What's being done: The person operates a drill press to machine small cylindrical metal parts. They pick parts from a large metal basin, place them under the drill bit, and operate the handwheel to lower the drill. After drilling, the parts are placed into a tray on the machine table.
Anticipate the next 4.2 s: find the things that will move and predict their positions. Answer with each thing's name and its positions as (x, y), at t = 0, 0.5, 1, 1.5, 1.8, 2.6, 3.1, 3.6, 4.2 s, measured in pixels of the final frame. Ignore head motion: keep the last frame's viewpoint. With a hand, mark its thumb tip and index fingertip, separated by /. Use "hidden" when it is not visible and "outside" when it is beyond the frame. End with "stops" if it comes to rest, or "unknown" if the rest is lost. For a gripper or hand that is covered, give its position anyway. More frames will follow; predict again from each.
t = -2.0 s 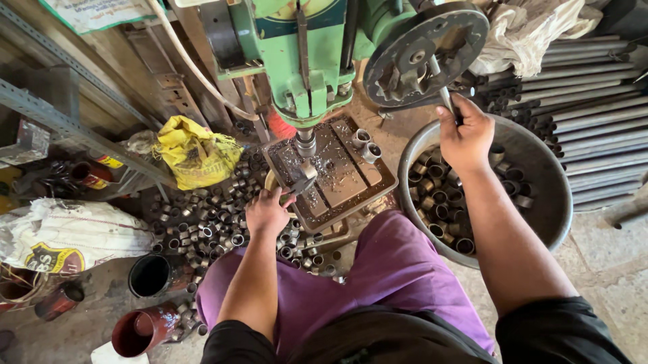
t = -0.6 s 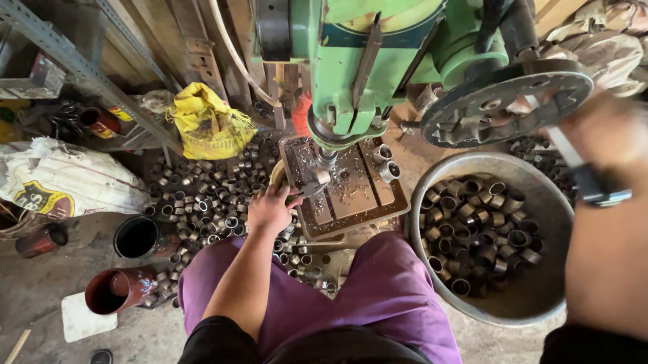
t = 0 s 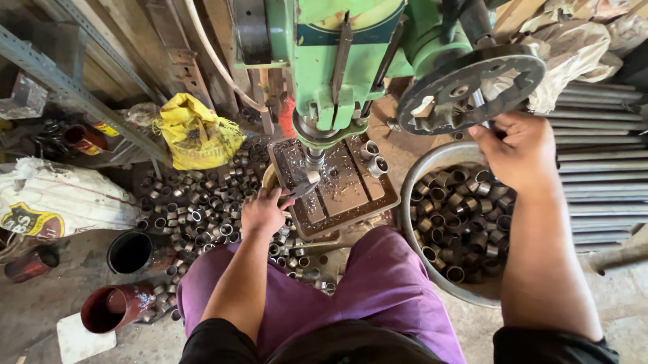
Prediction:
black drill press handwheel with feed levers: (469, 90) (468, 86) (444, 81) (465, 87) (465, 87) (465, 87) (465, 87) (465, 87) (485, 88)
red-handled pliers: (296, 193) (296, 193) (285, 189) (267, 203) (240, 213) (324, 222) (332, 231) (313, 220) (299, 198)
short metal pipe sleeve: (312, 176) (312, 176) (300, 170) (282, 183) (254, 200) hidden hidden hidden hidden
short metal pipe sleeve: hidden hidden hidden hidden hidden (402, 214) (370, 218) (332, 200) (315, 179)
left hand: (293, 200)/(281, 194) (292, 201)/(281, 197) (270, 209)/(264, 191) (258, 223)/(255, 211) (249, 224)/(241, 218) (299, 234)/(312, 232) (318, 244)/(320, 237) (301, 230)/(296, 213) (296, 204)/(285, 198)
right hand: (474, 130)/(477, 133) (492, 144)/(529, 120) (465, 199)/(565, 179) (516, 231)/(520, 230) (507, 236)/(514, 227) (417, 200)/(405, 198) (375, 199)/(375, 210) (388, 199)/(389, 189) (505, 140)/(525, 125)

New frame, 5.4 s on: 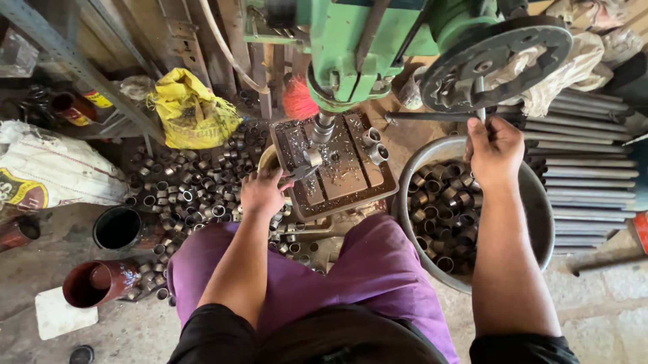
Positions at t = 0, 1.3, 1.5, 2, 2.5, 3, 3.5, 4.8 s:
black drill press handwheel with feed levers: (493, 66) (513, 64) (513, 63) (511, 64) (516, 75) (504, 75) (486, 68) (496, 52)
red-handled pliers: (297, 175) (298, 176) (298, 176) (299, 176) (299, 178) (296, 177) (295, 175) (277, 169)
short metal pipe sleeve: (313, 158) (314, 159) (314, 158) (314, 158) (314, 161) (314, 160) (311, 159) (293, 147)
left hand: (292, 181)/(283, 172) (295, 183)/(281, 178) (295, 183)/(280, 178) (293, 183)/(281, 177) (292, 185)/(282, 178) (292, 182)/(279, 175) (286, 185)/(276, 174) (259, 183)/(254, 170)
right hand: (471, 119)/(472, 139) (471, 115)/(466, 129) (476, 112)/(466, 126) (478, 113)/(459, 126) (490, 49)/(484, 50) (485, 140)/(488, 125) (484, 133)/(478, 116) (484, 178)/(523, 161)

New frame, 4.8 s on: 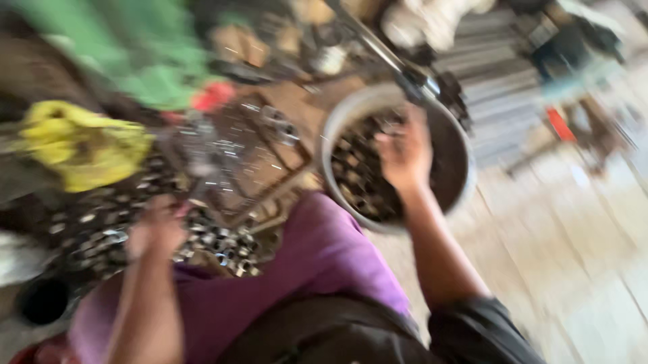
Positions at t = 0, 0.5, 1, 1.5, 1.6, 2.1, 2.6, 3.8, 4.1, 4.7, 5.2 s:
black drill press handwheel with feed levers: (278, 35) (278, 35) (278, 35) (278, 35) (278, 35) (278, 35) (278, 35) (344, 45) (338, 44) (339, 38) (345, 37)
red-handled pliers: (192, 194) (154, 243) (180, 228) (194, 220) (196, 223) (262, 220) (256, 220) (218, 193) stops
short metal pipe sleeve: hidden hidden hidden (377, 159) (363, 160) (287, 188) (281, 195) (229, 172) stops
left hand: (176, 215)/(168, 203) (164, 242)/(132, 238) (183, 252)/(178, 232) (193, 241)/(183, 231) (194, 245)/(186, 231) (241, 244)/(244, 236) (241, 244)/(245, 230) (212, 204)/(202, 192) (214, 204)/(202, 196) (214, 203)/(196, 203) (215, 203)/(199, 203)
right hand: (382, 142)/(408, 116) (419, 175)/(426, 172) (416, 166)/(427, 156) (390, 161)/(379, 159) (376, 164)/(360, 165) (297, 190)/(288, 197) (295, 196)/(292, 194) (388, 86)/(396, 84) (347, 103)/(346, 98) stops

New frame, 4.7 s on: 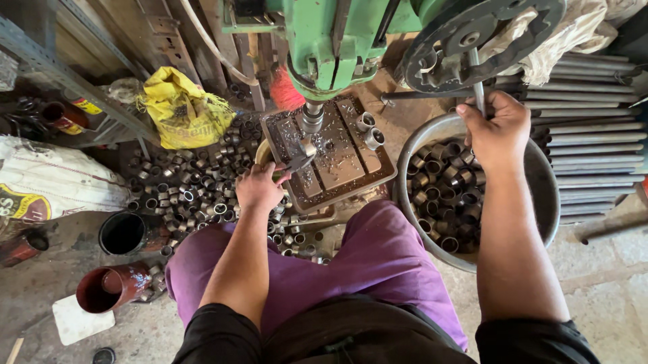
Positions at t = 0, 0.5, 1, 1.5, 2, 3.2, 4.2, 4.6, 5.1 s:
black drill press handwheel with feed levers: (482, 40) (486, 40) (486, 40) (481, 38) (482, 39) (490, 51) (485, 39) (480, 33) (481, 28)
red-handled pliers: (293, 167) (294, 167) (295, 166) (295, 166) (295, 165) (294, 166) (294, 166) (293, 166) (277, 157)
short metal pipe sleeve: (307, 149) (307, 148) (309, 149) (309, 149) (308, 148) (308, 148) (309, 149) (309, 149) (290, 139)
left hand: (288, 175)/(271, 172) (289, 176)/(274, 172) (289, 174)/(276, 172) (290, 174)/(272, 173) (289, 173)/(274, 173) (289, 173)/(275, 167) (287, 175)/(271, 169) (289, 175)/(272, 174) (264, 176)/(256, 162)
right hand: (461, 108)/(468, 109) (458, 105)/(462, 105) (457, 102)/(460, 103) (457, 100)/(455, 100) (479, 89)/(451, 99) (526, 63)/(515, 64) (481, 103)/(474, 101) (526, 117)/(585, 95) (488, 125)/(583, 110)

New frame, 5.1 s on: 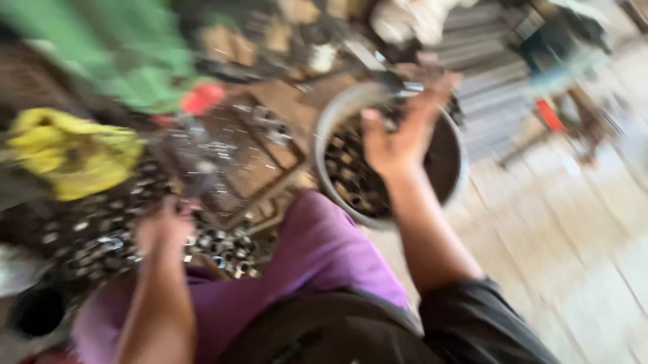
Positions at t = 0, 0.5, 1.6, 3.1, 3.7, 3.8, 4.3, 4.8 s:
black drill press handwheel with feed levers: (273, 35) (273, 35) (273, 35) (273, 35) (340, 64) (342, 61) (335, 61) (333, 55)
red-handled pliers: (196, 190) (163, 233) (271, 223) (234, 204) (224, 189) (223, 187) stops
short metal pipe sleeve: hidden hidden (338, 183) (247, 182) (236, 168) (234, 166) stops
left hand: (186, 213)/(175, 201) (175, 259)/(148, 227) (263, 251)/(268, 237) (219, 221)/(215, 216) (220, 197)/(208, 195) (219, 197)/(206, 194) stops
right hand: (364, 116)/(434, 85) (437, 198)/(437, 187) (336, 197)/(340, 167) (342, 162)/(352, 138) (399, 69)/(423, 67) (376, 91)/(386, 78) (372, 96)/(370, 98) (349, 100)/(354, 108)

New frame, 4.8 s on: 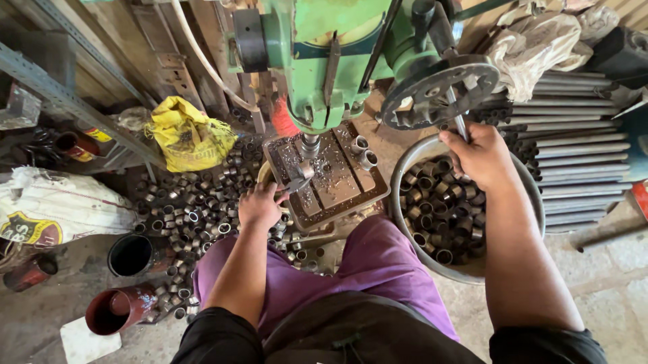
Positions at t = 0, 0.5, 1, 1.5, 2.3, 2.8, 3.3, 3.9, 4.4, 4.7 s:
black drill press handwheel with feed levers: (438, 94) (434, 89) (434, 91) (446, 93) (453, 100) (444, 106) (443, 105) (449, 99) (437, 96) (440, 94)
right hand: (443, 137)/(445, 145) (446, 127)/(452, 140) (443, 125)/(443, 138) (445, 126)/(439, 139) (444, 78)/(430, 76) (486, 76)/(499, 12) (461, 146)/(453, 135) (445, 143)/(444, 144) (483, 149)/(574, 135) (503, 162)/(619, 149)

